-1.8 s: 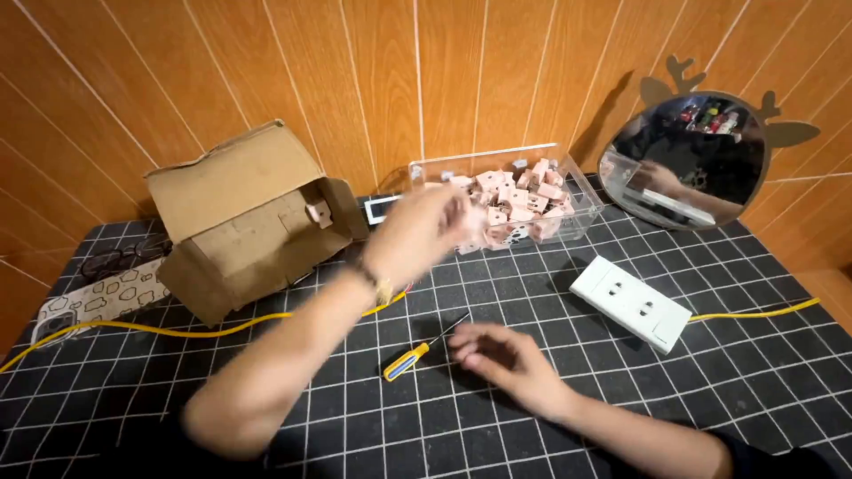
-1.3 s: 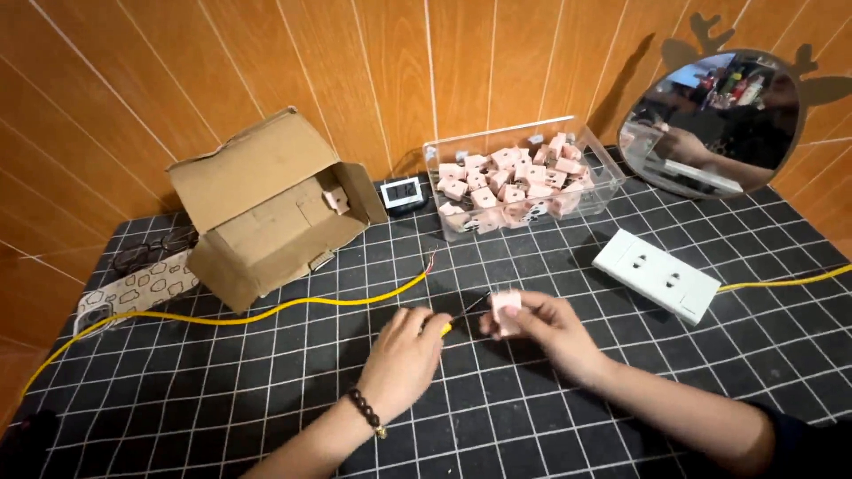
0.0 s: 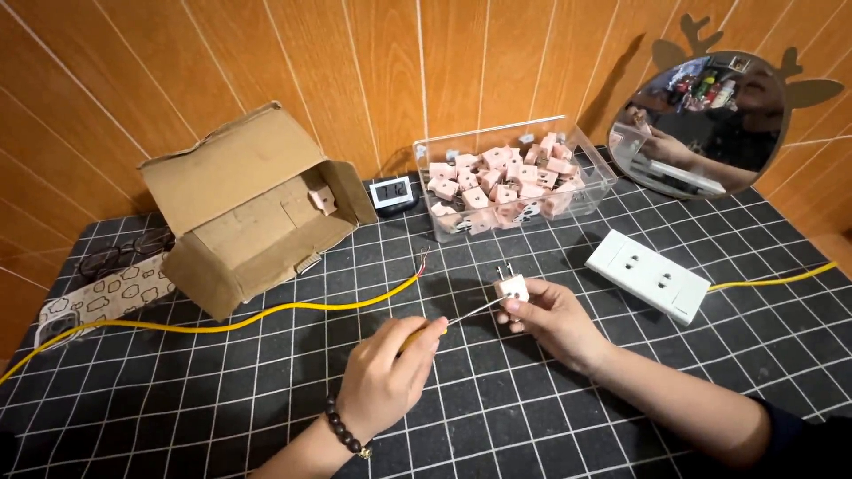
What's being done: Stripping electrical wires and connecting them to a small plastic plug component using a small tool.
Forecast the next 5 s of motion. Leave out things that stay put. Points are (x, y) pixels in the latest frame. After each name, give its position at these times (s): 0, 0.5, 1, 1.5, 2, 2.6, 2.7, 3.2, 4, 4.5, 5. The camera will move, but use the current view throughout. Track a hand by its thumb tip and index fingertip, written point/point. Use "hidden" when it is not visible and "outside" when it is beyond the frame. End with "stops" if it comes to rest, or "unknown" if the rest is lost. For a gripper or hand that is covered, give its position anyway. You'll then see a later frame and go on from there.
left hand: (433, 338)/(441, 321) (424, 340)/(448, 322) (436, 347)/(447, 322) (445, 346)/(434, 333) (427, 340)/(438, 315) (428, 335)/(439, 311) (427, 333)/(439, 317) (424, 329)/(439, 315) (413, 316)/(431, 315) (423, 335)/(435, 307) (418, 320)/(432, 320)
right hand: (510, 307)/(496, 288) (524, 288)/(491, 279) (521, 302)/(502, 283) (506, 311)/(492, 286) (510, 309)/(500, 279) (511, 306)/(500, 285) (509, 312)/(498, 288) (509, 311)/(499, 284) (504, 316)/(492, 288) stops

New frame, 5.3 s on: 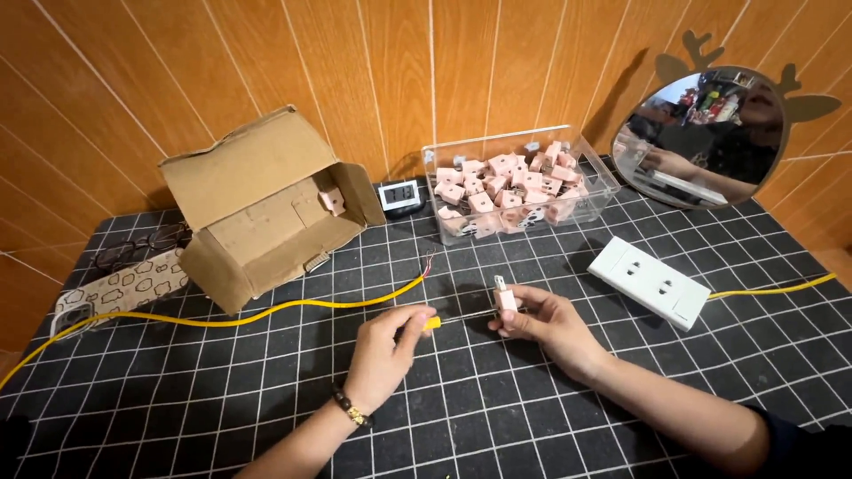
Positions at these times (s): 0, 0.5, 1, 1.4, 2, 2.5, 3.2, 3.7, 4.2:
yellow-handled screwdriver: (435, 322) (436, 322) (437, 320) (437, 321) (440, 326) (447, 330) (452, 337) stops
left hand: (426, 318)/(434, 311) (436, 330)/(437, 312) (432, 327)/(436, 305) (428, 320)/(436, 314) (436, 334)/(438, 318) (444, 339)/(453, 325) (452, 351)/(462, 332) stops

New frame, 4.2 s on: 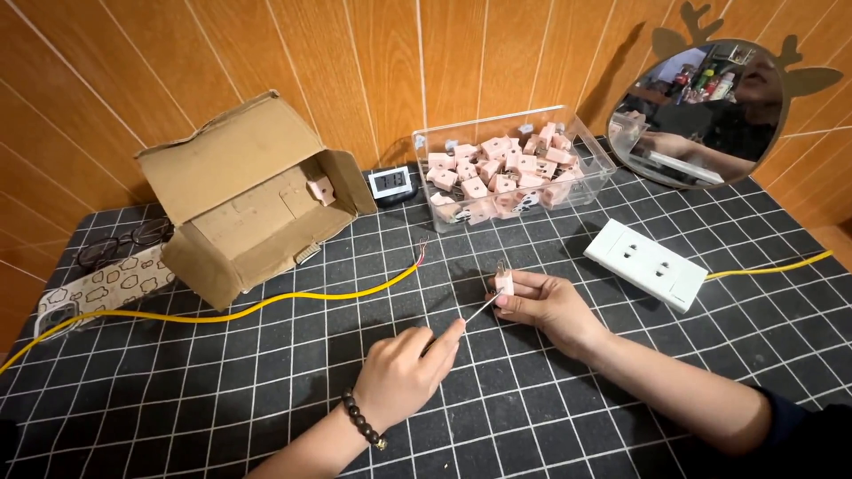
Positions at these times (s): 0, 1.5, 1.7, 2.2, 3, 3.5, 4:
yellow-handled screwdriver: (450, 333) (449, 331) (449, 329) (440, 325) (438, 326) (432, 317) (431, 317)
pink plastic plug casing: (503, 285) (501, 290) (504, 292) (516, 288) (533, 267) stops
left hand: (453, 346)/(462, 325) (450, 342)/(456, 327) (448, 340)/(456, 327) (437, 333)/(445, 319) (436, 331)/(442, 320) (433, 324)/(431, 301) (433, 322)/(431, 303)
right hand: (501, 304)/(494, 275) (509, 293)/(492, 274) (500, 300)/(490, 282) (520, 300)/(503, 268) (535, 277)/(532, 244) (510, 301)/(495, 283) (493, 335)/(484, 322)

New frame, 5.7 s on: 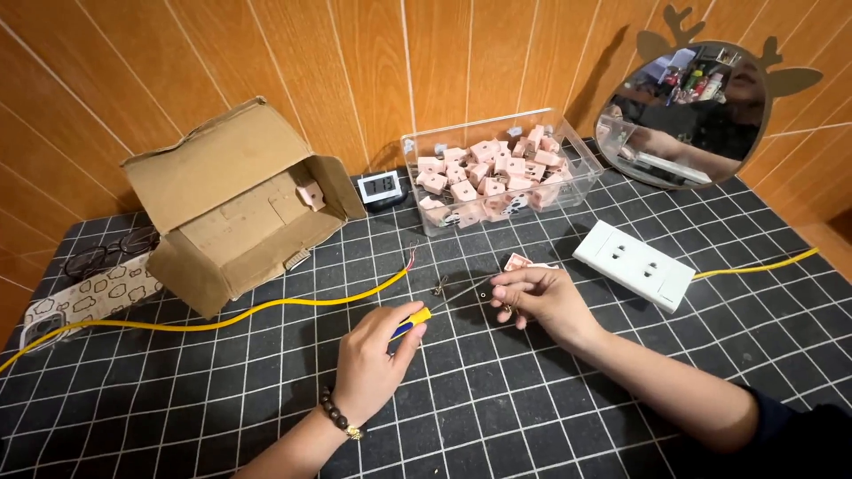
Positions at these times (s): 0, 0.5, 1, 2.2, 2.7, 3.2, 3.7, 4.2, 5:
metal plug prong: (506, 306) (494, 288) (497, 288) (494, 289) (497, 290) (499, 290) (498, 290) (495, 291) (490, 292)
left hand: (421, 328)/(419, 307) (426, 330)/(423, 309) (428, 332)/(429, 314) (413, 325)/(425, 321) (423, 335)/(435, 328) (421, 333)/(433, 313) (420, 327)/(428, 315) (425, 331)/(422, 310) (409, 317)/(408, 296)

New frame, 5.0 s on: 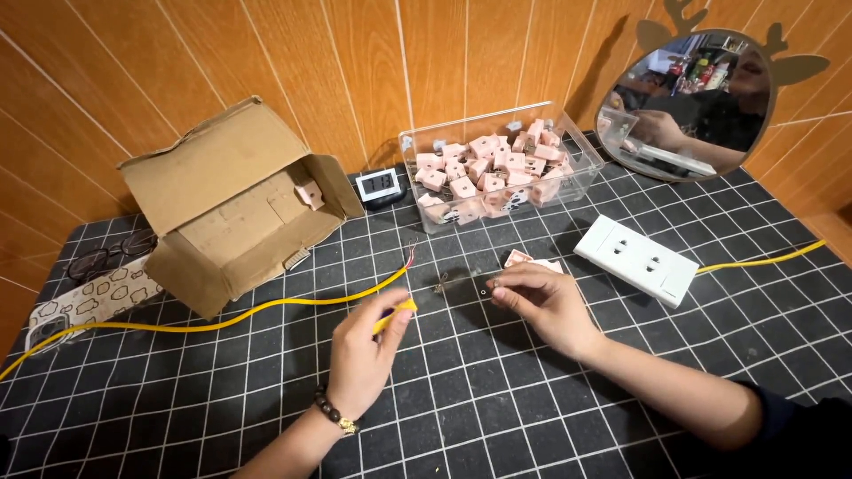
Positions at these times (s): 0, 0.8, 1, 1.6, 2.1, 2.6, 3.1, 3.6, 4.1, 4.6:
yellow-handled screwdriver: (409, 306) (447, 294) (447, 298) (450, 332) (419, 311) (405, 309) (404, 309) (410, 307) (410, 313) (404, 334)
metal plug prong: (489, 287) (474, 312) stops
metal plug prong: (439, 283) hidden hidden (475, 340) (488, 299) (488, 294) stops
left hand: (407, 314)/(406, 293) (429, 299)/(440, 279) (432, 303)/(439, 288) (472, 340)/(478, 332) (423, 320)/(424, 301) (415, 324)/(419, 307) (404, 323)/(422, 312) (412, 328)/(427, 311) (410, 321)/(423, 308) (410, 323)/(422, 319)
right hand: (495, 299)/(488, 283) (481, 313)/(476, 300) (479, 314)/(474, 293) (481, 339)/(467, 327) (495, 301)/(484, 291) (498, 292)/(487, 282) stops

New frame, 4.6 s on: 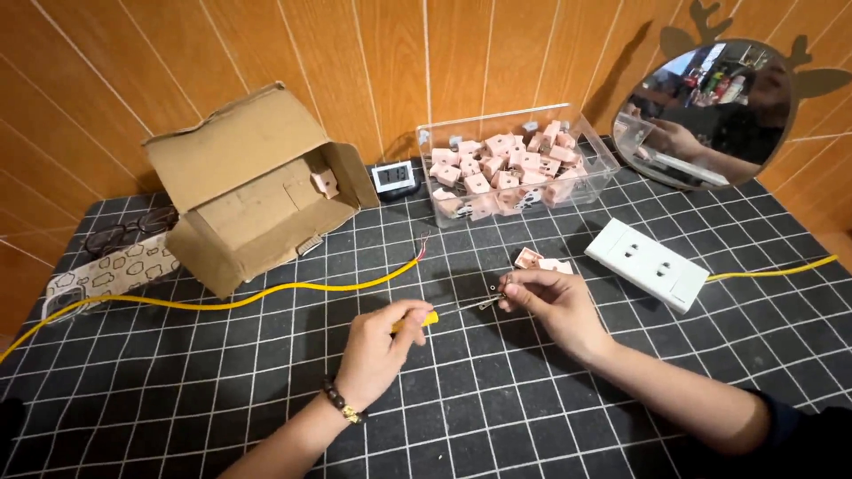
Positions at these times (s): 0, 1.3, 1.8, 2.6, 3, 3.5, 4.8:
yellow cable with stripped end: (226, 305) (226, 305) (226, 305) (232, 322) (247, 334) (274, 335) (280, 349)
left hand: (421, 315)/(432, 311) (436, 324)/(431, 302) (422, 314)/(419, 300) (385, 310)/(395, 299) (415, 318)/(423, 299) (441, 341)/(451, 327) (428, 329)/(421, 304)

